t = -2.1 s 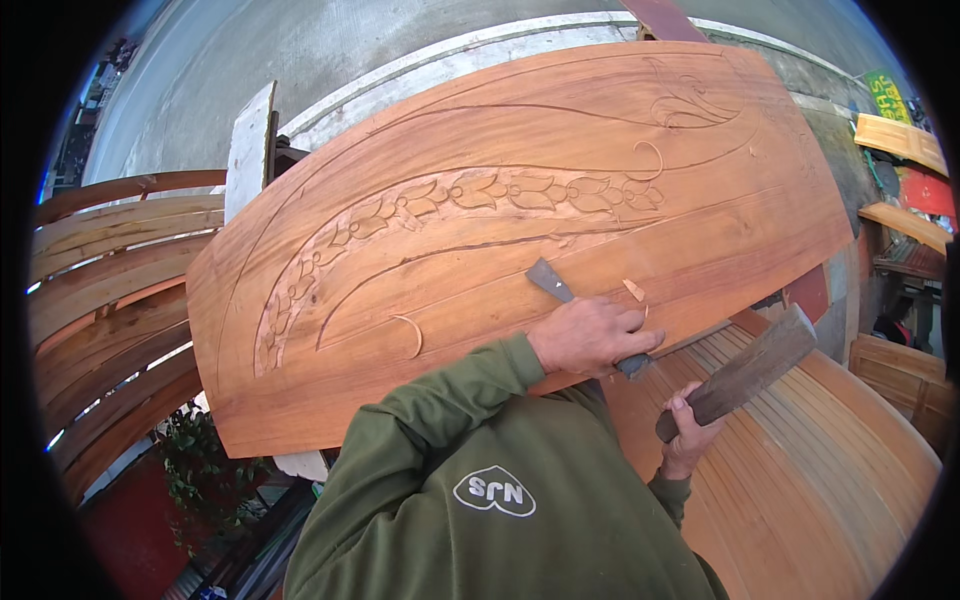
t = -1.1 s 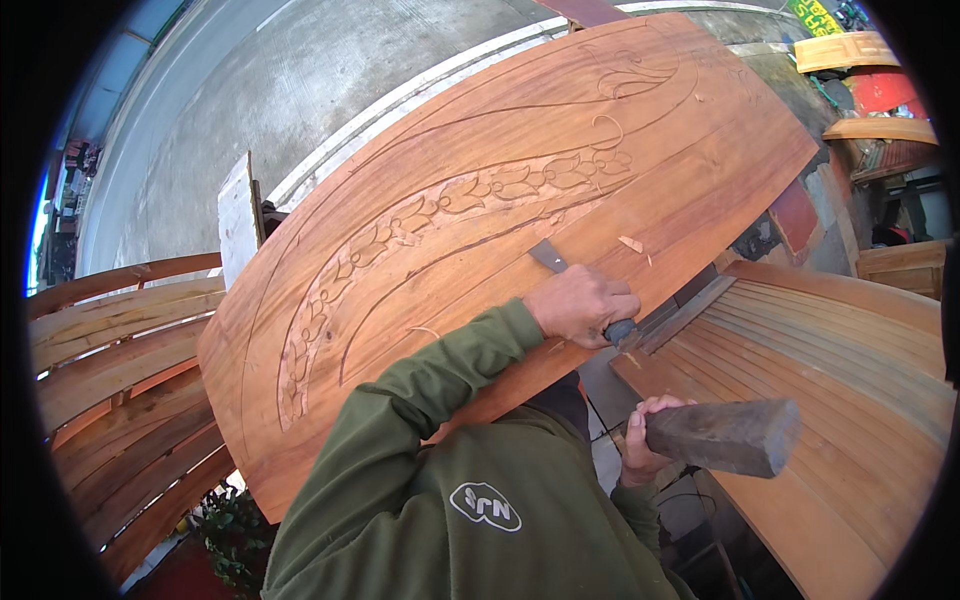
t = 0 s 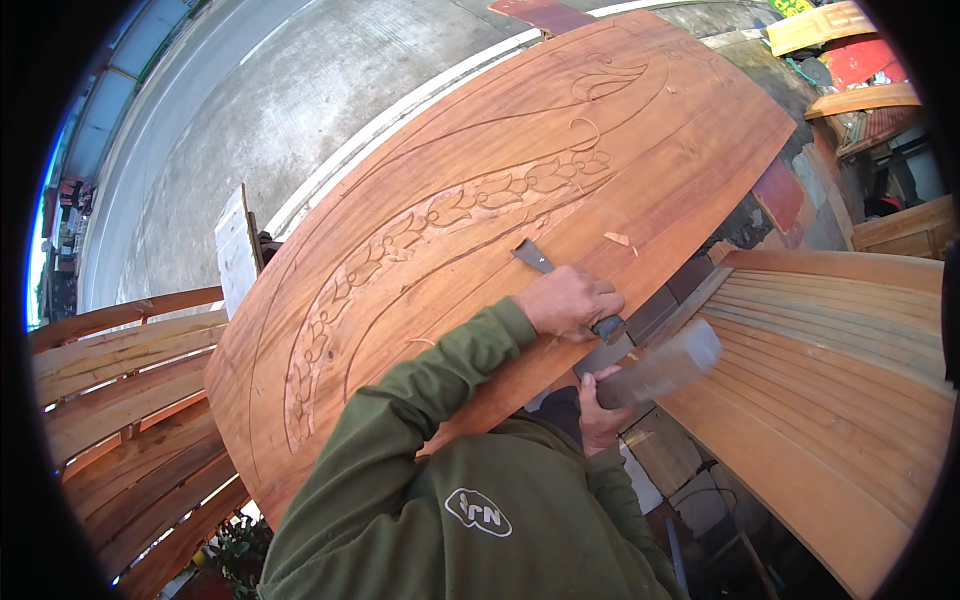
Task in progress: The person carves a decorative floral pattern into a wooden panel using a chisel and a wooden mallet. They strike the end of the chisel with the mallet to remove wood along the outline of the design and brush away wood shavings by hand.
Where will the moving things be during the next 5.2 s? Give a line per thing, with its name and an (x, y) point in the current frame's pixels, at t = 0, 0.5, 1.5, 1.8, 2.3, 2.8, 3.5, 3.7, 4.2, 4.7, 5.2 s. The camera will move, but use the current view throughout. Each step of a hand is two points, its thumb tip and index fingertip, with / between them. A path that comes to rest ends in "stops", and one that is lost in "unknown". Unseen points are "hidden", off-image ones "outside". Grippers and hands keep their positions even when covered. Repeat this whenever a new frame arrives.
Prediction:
flat chisel with wooden handle: (567, 289) (561, 289) (556, 285) (550, 287) (543, 283) (561, 308) (526, 255) (538, 299) (410, 247) (400, 323) (420, 323)
dark wooden block mallet: (660, 369) (681, 365) (678, 400) (682, 387) (607, 341) (679, 370) (674, 350) (710, 386) (595, 260) (610, 262) (610, 262)
left hand: (596, 329)/(597, 310) (592, 327)/(593, 309) (583, 327)/(586, 307) (583, 325)/(586, 310) (573, 324)/(577, 302) (596, 338)/(584, 325) (572, 287)/(567, 273) (579, 311)/(574, 303) (431, 238)/(413, 219) (309, 315)/(334, 295) (321, 331)/(350, 309)
right hand: (608, 388)/(644, 374) (610, 395)/(644, 373) (604, 406)/(630, 379) (604, 398)/(633, 367) (572, 378)/(615, 352) (631, 404)/(659, 381) (602, 378)/(641, 343) (654, 405)/(679, 367) (616, 309)/(646, 276) (512, 306)/(480, 295) (511, 307)/(486, 306)

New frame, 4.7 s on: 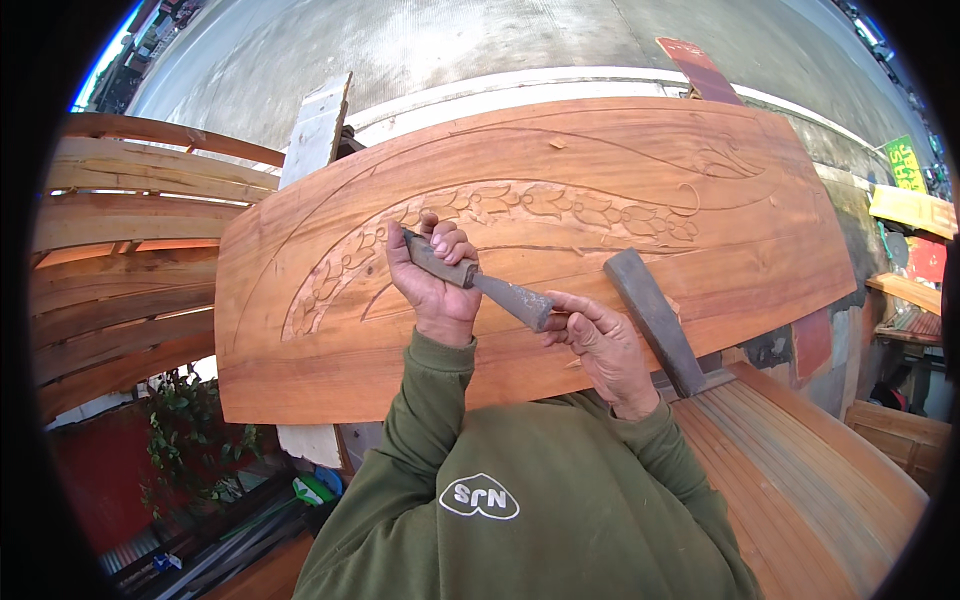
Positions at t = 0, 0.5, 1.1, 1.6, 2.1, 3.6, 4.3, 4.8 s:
flat chisel with wooden handle: (473, 279) (492, 290) (516, 274) (541, 245) (541, 249) (540, 199) (565, 193) (568, 196)
dark wooden block mallet: (655, 321) (655, 321) (655, 321) (655, 321) (655, 321) (695, 303) (753, 122) (651, 76)
left hand: (385, 224)/(421, 220) (390, 245)/(430, 241) (420, 227)/(466, 227) (462, 236)/(483, 230) (472, 233)/(472, 226) (540, 149)/(546, 157) (582, 145)/(572, 155) (590, 154)/(578, 159)
right hand: (582, 320)/(555, 294) (580, 320)/(558, 307) (596, 296)/(585, 289) (614, 259)/(608, 258) (641, 263)/(619, 269) (679, 331)/(680, 315) (724, 157)/(733, 141) (643, 103)/(636, 68)

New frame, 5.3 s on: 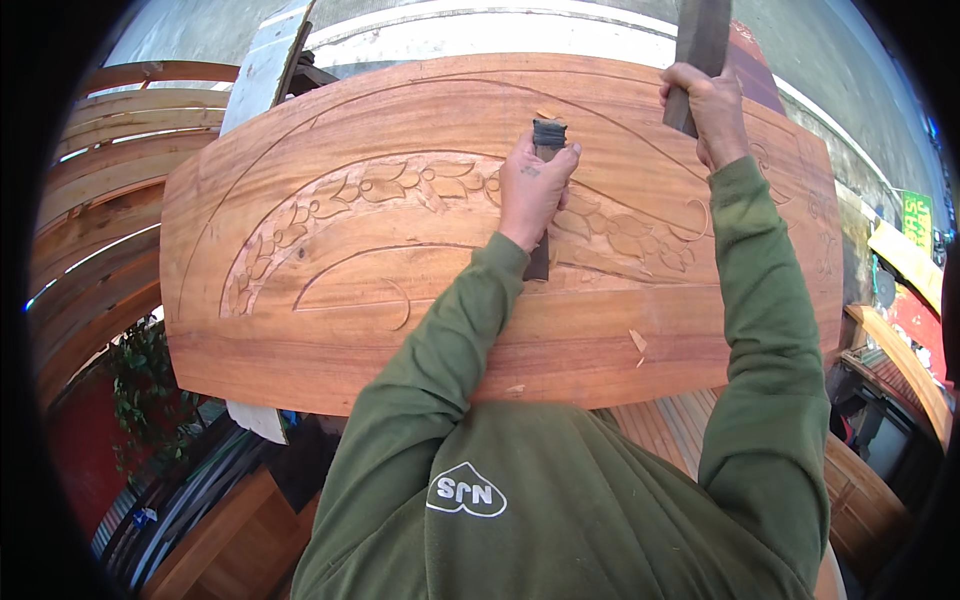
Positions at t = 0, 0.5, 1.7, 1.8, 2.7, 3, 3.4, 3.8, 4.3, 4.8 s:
flat chisel with wooden handle: (542, 199) (538, 208) (531, 196) (557, 200) (562, 207) (560, 209) (558, 212) (537, 212) (566, 197) (573, 198)
dark wooden block mallet: (701, 45) (585, 127) (694, 99) (738, 92) (627, 85) (600, 130) (609, 78) (700, 108) (778, 82) (709, 71)
left hand: (579, 147)/(565, 149) (570, 150)/(557, 156) (552, 139)/(544, 147) (585, 142)/(574, 149) (595, 151)/(582, 157) (592, 152)/(579, 156) (589, 156)/(577, 162) (571, 158)/(560, 170) (589, 134)/(576, 142) (599, 143)/(589, 147)
right hand: (675, 80)/(685, 38) (667, 103)/(660, 46) (676, 160)/(690, 92) (711, 130)/(724, 81) (683, 147)/(664, 84) (667, 166)/(629, 92) (661, 174)/(631, 97) (680, 165)/(692, 94) (756, 49)/(768, 26) (678, 111)/(686, 50)

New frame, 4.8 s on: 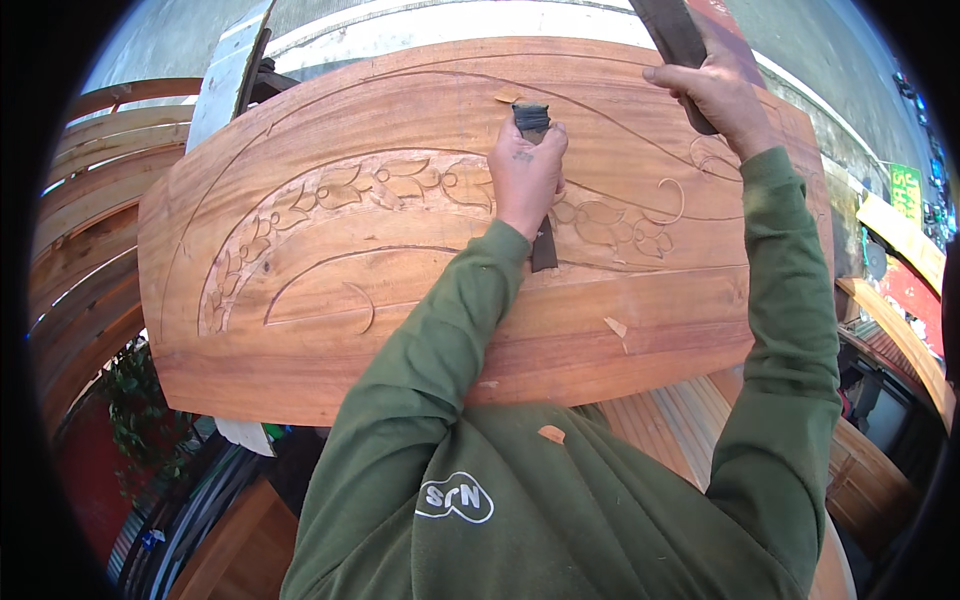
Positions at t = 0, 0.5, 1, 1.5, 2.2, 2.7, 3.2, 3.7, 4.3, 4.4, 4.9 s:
flat chisel with wooden handle: (537, 187) (543, 190) (542, 197) (532, 206) (481, 188) (491, 192) (482, 203) (481, 206) (427, 198) (439, 196) (453, 196)
dark wooden block mallet: (678, 42) (629, 48) (581, 91) (558, 116) (822, 59) (696, 2) (503, 115) (530, 64) (627, 49) (699, 3) (526, 62)
left hand: (562, 128)/(552, 133) (571, 137)/(560, 141) (567, 144)/(558, 148) (557, 148)/(548, 160) (507, 122)/(495, 133) (524, 133)/(510, 143) (517, 142)/(502, 148) (514, 147)/(501, 151) (447, 132)/(440, 144) (463, 126)/(452, 138) (481, 135)/(472, 142)
right hand: (647, 87)/(653, 23) (649, 114)/(630, 40) (644, 140)/(608, 64) (632, 186)/(599, 95) (770, 27)/(783, 20) (629, 53)/(648, 12) (586, 129)/(565, 55) (593, 129)/(558, 49) (625, 108)/(635, 36) (697, 28)/outside (606, 118)/(562, 38)

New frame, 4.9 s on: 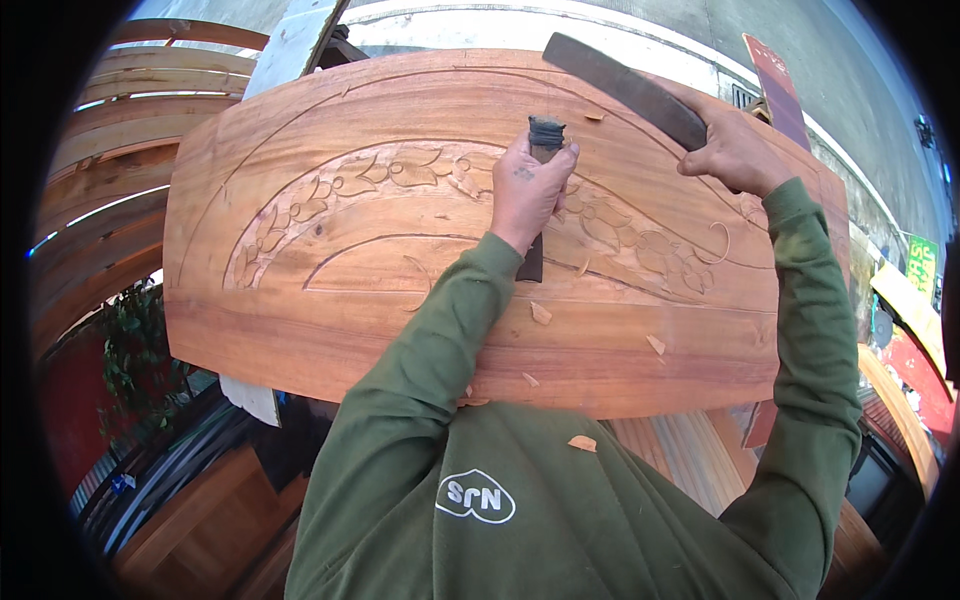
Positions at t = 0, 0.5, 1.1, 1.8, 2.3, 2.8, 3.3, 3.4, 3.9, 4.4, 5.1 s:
flat chisel with wooden handle: (537, 198) (541, 201) (536, 208) (490, 261) (496, 350) (505, 314) (402, 385) (391, 404) (388, 302) (367, 436) (484, 420)
dark wooden block mallet: (627, 90) (719, 56) (596, 123) (590, 150) (735, 357) (751, 347) (759, 346) (758, 343) (753, 324) (750, 340) (752, 347)
left hand: (577, 147)/(564, 152) (577, 149)/(566, 153) (570, 155)/(558, 161) (526, 204)/(512, 216) (541, 340)/(547, 294) (544, 326)/(574, 297) (444, 398)/(459, 370) (423, 411)/(435, 386) (433, 296)/(438, 274) (397, 423)/(387, 389) (515, 448)/(559, 440)
right hand: (688, 160)/(662, 77) (690, 93)/(708, 45) (655, 179)/(609, 103) (641, 242)/(630, 142) (667, 366)/(699, 356) (709, 351)/(718, 343) (725, 344)/(726, 340) (726, 343)/(728, 341) (721, 326)/(723, 322) (710, 344)/(718, 338) (707, 346)/(721, 341)

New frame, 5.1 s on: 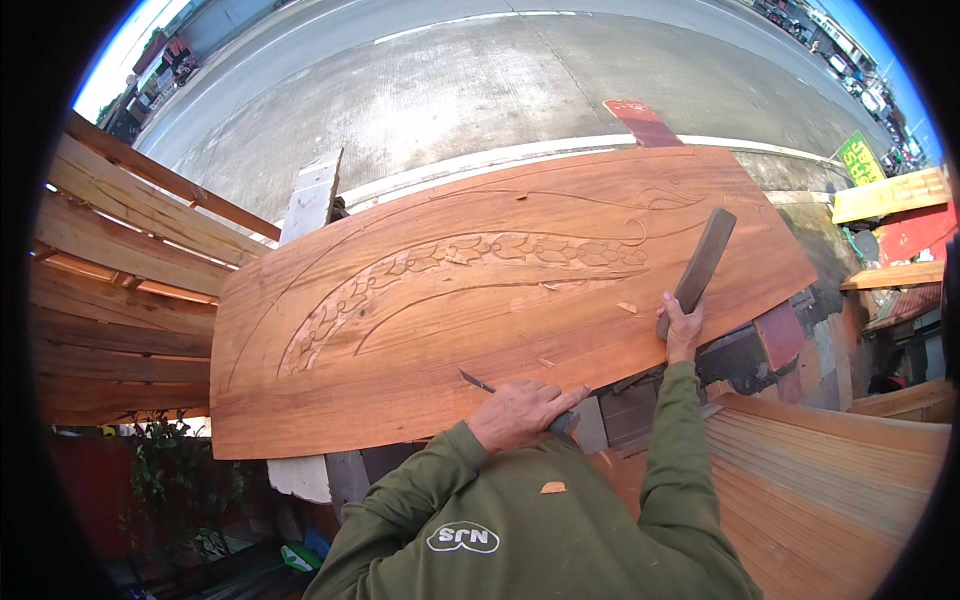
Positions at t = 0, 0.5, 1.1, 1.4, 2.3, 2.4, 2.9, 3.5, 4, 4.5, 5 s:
flat chisel with wooden handle: (519, 402) (499, 398) (492, 402) (543, 397) (543, 383) (546, 388) (544, 389) (554, 382) (551, 385) (564, 369) (575, 345)
dark wooden block mallet: (699, 273) (702, 286) (654, 419) (640, 446) (644, 425) (644, 433) (652, 458) (649, 449) (649, 439) (655, 456) (699, 472)
left hand: (556, 426)/(584, 388) (521, 426)/(530, 403) (518, 419)/(529, 404) (558, 429)/(578, 415) (574, 416)/(560, 403) (575, 418)/(562, 407) (571, 415)/(559, 405) (581, 404)/(567, 395) (578, 403)/(564, 395) (589, 398)/(580, 387) (593, 372)/(588, 357)
right hand: (667, 294)/(679, 290) (658, 309)/(683, 307) (605, 444)/(627, 435) (589, 466)/(616, 454) (586, 444)/(622, 435) (589, 451)/(622, 440) (596, 469)/(629, 458) (594, 466)/(628, 454) (594, 459)/(626, 447) (593, 466)/(627, 456) (626, 458)/(674, 438)

